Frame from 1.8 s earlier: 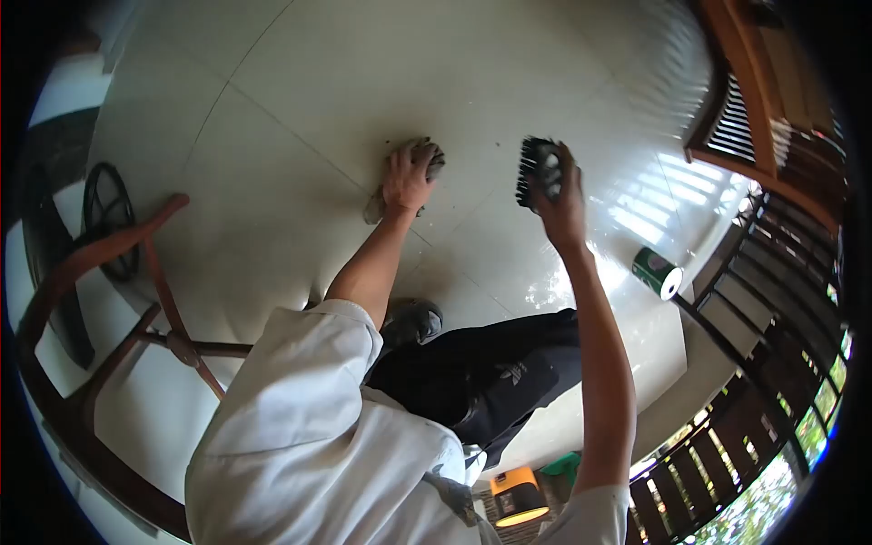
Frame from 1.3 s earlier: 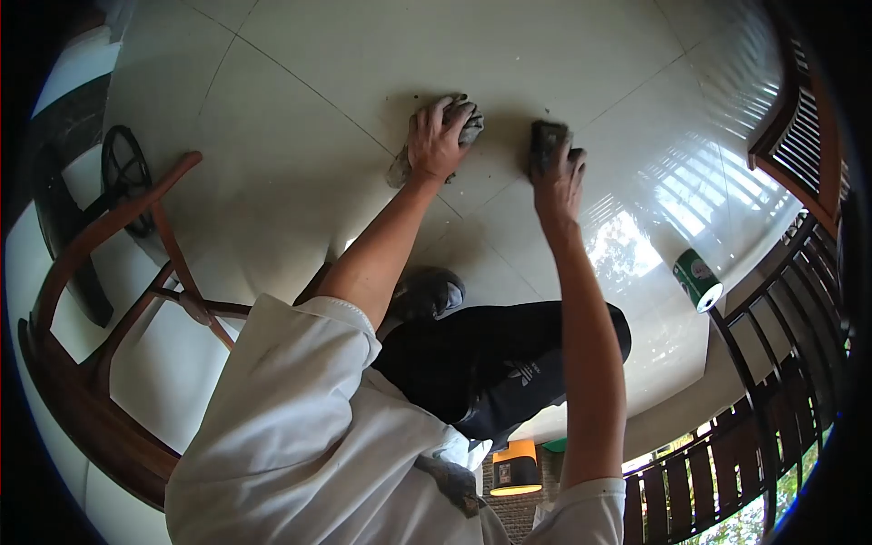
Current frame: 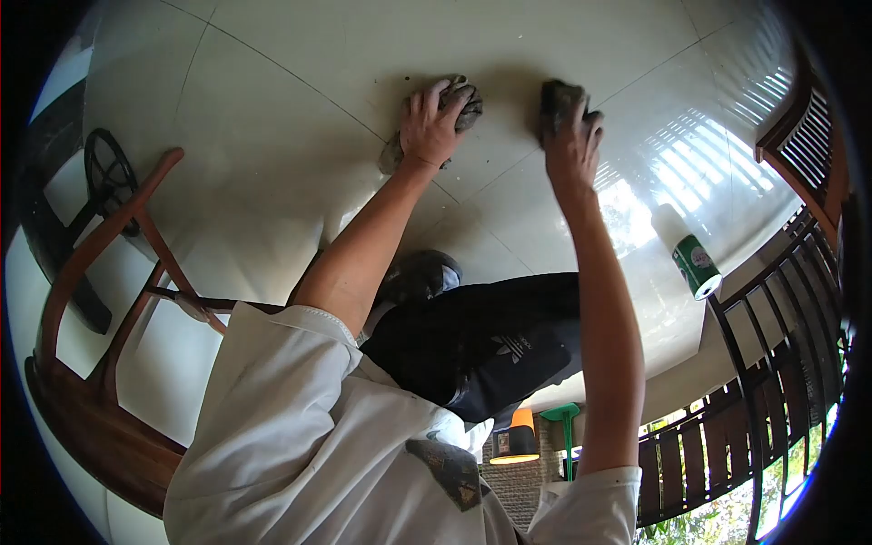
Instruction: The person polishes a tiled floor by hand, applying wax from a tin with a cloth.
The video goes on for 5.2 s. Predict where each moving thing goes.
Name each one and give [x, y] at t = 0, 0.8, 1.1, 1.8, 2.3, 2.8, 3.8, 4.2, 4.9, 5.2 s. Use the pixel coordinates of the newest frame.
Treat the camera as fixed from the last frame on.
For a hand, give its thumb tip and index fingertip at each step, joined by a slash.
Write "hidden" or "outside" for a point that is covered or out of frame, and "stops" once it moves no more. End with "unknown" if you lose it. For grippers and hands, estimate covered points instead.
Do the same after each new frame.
gray cloth rag: [454, 102] [456, 101] [455, 103] [473, 143] stops
dark scrub brush: [560, 109] [561, 109] [524, 164] [552, 146] [526, 160] [526, 160] [526, 160] [526, 160] [528, 158] [566, 257]
green metal tin: [696, 267] [696, 267] [696, 267] [696, 267] [696, 267] [701, 264] [637, 213] stops
left hand: [461, 114]/[468, 91] [461, 115]/[469, 90] [465, 117]/[472, 92] [480, 158]/[487, 136] [477, 153]/[483, 136] [472, 145]/[475, 131] [473, 141]/[473, 126] [474, 146]/[479, 130] [476, 144]/[480, 130] [468, 141]/[478, 125]
right hand: [547, 124]/[582, 94] [549, 121]/[584, 93] [521, 189]/[536, 147] [539, 161]/[573, 128] [694, 271]/[687, 303] [697, 267]/[711, 281] [620, 247]/[670, 227] [613, 244]/[665, 227] [533, 215]/[546, 202] [533, 291]/[551, 279]

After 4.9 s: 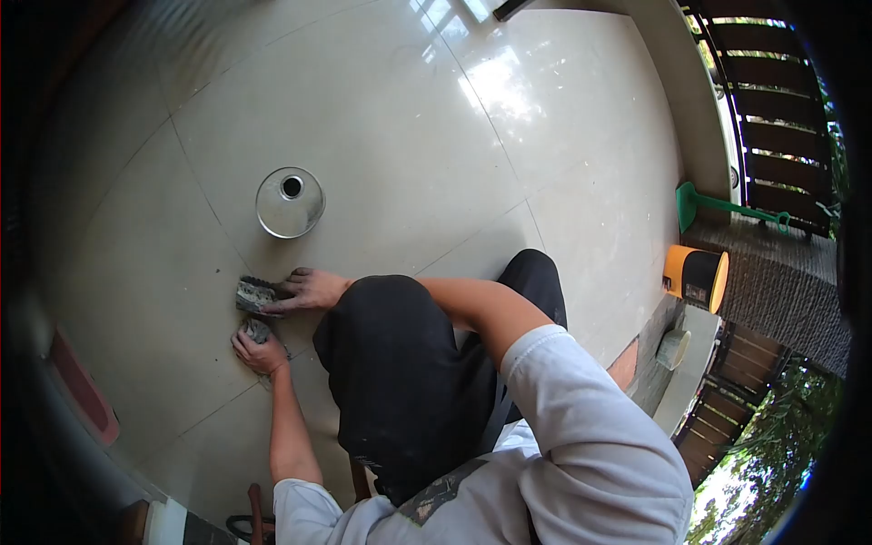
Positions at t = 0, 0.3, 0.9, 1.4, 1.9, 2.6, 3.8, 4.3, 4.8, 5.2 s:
gray cloth rag: [255, 331] [253, 331] [258, 341] hidden hidden [320, 317] [285, 279] [290, 308] [290, 318] [292, 317]
dark scrub brush: [262, 297] [376, 252] [549, 192] [586, 198] [600, 201] [512, 180] [483, 187] stops
green metal tin: [290, 203] [290, 203] [290, 203] [290, 203] [290, 203] [290, 203] [307, 168] [239, 247] [217, 267] [221, 259]
left hand: [258, 329]/[245, 326] [257, 332]/[241, 328] [266, 333]/[240, 331] [325, 307]/[292, 310] [343, 293]/[314, 289] [333, 313]/[306, 310] [293, 264]/[271, 273] stops
right hand: [297, 306]/[266, 311] [396, 302]/[376, 288] [553, 199]/[569, 174] [590, 195]/[602, 185] [602, 200]/[615, 188] [501, 186]/[507, 154] [283, 198]/[330, 146] [261, 264]/[222, 209] [238, 279]/[190, 254] [237, 270]/[190, 259]

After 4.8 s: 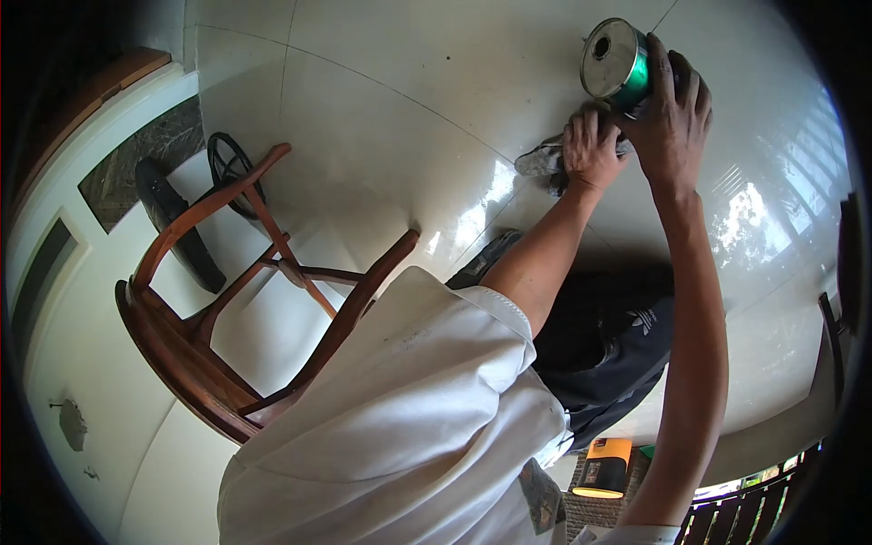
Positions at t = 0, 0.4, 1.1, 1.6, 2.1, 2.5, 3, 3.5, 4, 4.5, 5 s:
gray cloth rag: [561, 153] [561, 154] [559, 153] [560, 154] [562, 152] [561, 150] [572, 150] [593, 133] [476, 85] [457, 54] [457, 53]
dark scrub brush: [712, 329] [712, 329] [712, 329] [712, 329] [712, 329] [712, 329] [712, 329] [712, 329] [749, 337] [616, 40] [598, 82]
green metal tin: [631, 72] [640, 74] [641, 71] [645, 67] [649, 71] [645, 68] [725, 128] [727, 136] stops
left hand: [626, 144]/[609, 119] [626, 149]/[612, 124] [627, 151]/[614, 119] [627, 147]/[613, 117] [625, 150]/[614, 117] [625, 151]/[614, 118] [626, 148]/[612, 120] [619, 148]/[606, 118] [483, 79]/[452, 68] [465, 53]/[441, 44] [467, 52]/[444, 43]
right hand: [620, 102]/[651, 37] [627, 95]/[637, 32] [631, 89]/[623, 22] [637, 84]/[622, 19] [638, 84]/[626, 23] [642, 87]/[635, 25] [696, 137]/[756, 146] [716, 315]/[743, 327] [740, 333]/[768, 341] [613, 44]/outside [595, 93]/[600, 45]

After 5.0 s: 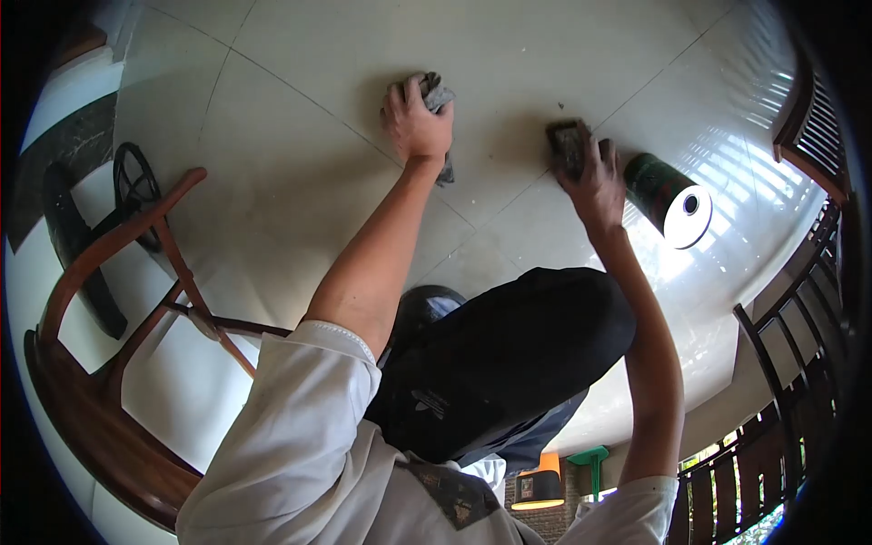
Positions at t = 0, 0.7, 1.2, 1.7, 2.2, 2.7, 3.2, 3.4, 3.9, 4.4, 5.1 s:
gray cloth rag: [432, 95] [432, 91] [578, 87] [508, 145] [499, 159] [367, 109] [382, 106] [371, 132] [382, 104] [374, 110] [352, 164]
dark scrub brush: [570, 149] [577, 223] [586, 220] [586, 224] [582, 227] [569, 242] [566, 248] [567, 240] [566, 250] [551, 253] [430, 93]
left hand: [442, 96]/[421, 82] [444, 98]/[435, 72] [583, 106]/[602, 72] [532, 173]/[556, 144] [531, 202]/[560, 183] [393, 113]/[386, 92] [411, 104]/[415, 80] [400, 137]/[402, 115] [402, 110]/[410, 87] [397, 114]/[394, 92] [371, 178]/[351, 155]
right hand: [563, 158]/[582, 116] [565, 233]/[595, 208] [566, 230]/[599, 208] [568, 230]/[602, 208] [565, 229]/[603, 210] [550, 245]/[588, 226] [554, 248]/[591, 231] [552, 242]/[588, 226] [554, 247]/[588, 233] [541, 246]/[570, 228] [431, 110]/[435, 71]

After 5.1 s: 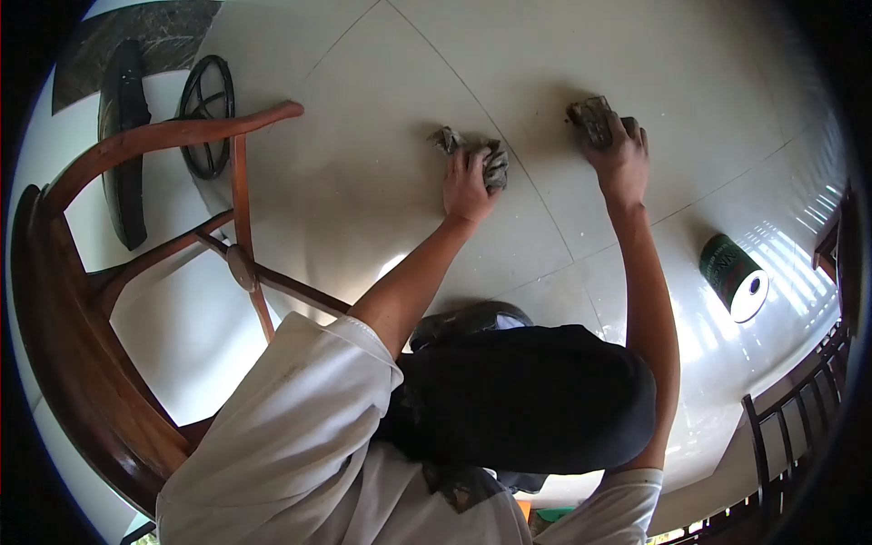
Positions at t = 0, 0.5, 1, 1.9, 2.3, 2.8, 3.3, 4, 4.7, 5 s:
dark scrub brush: [593, 123] [569, 140] [570, 131] [561, 140] [579, 135] [579, 124] [596, 109] [553, 202] [562, 316] [562, 316]
green metal tin: [734, 278] [734, 278] [734, 278] [734, 278] [734, 278] [734, 278] [734, 278] [734, 278] [735, 277] [734, 259]
right hand: [585, 138]/[600, 105] [569, 152]/[566, 120] [566, 141]/[570, 112] [554, 150]/[564, 118] [569, 143]/[583, 108] [568, 135]/[582, 103] [576, 135]/[585, 105] [548, 221]/[547, 180] [723, 269]/[752, 301] [709, 251]/[760, 274]

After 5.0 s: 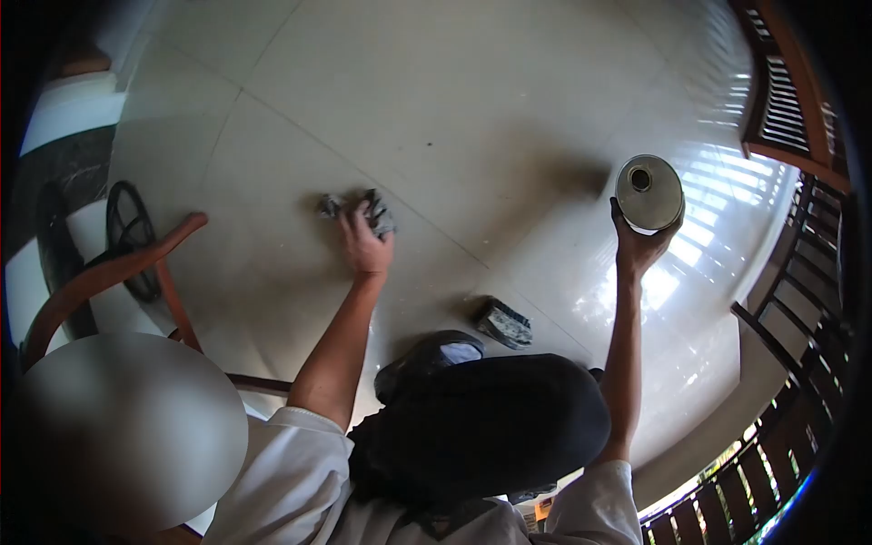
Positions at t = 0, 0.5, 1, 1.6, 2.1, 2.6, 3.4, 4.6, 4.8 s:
gray cloth rag: [365, 213] [370, 211] [370, 211] [370, 209] [371, 208] [372, 208] [372, 209] [367, 192] [396, 161]
green metal tin: [649, 195] [512, 133] [470, 127] [477, 116] hidden hidden [485, 111] [554, 124] [554, 124]
left hand: [381, 222]/[360, 201] [388, 225]/[365, 200] [389, 226]/[369, 202] [391, 227]/[370, 201] [393, 226]/[369, 201] [393, 225]/[370, 201] [393, 226]/[370, 202] [394, 205]/[383, 180] [411, 171]/[414, 143]
right hand: [617, 201]/[680, 196] [501, 163]/[531, 104] [456, 165]/[442, 112] [463, 154]/[440, 107] unknown

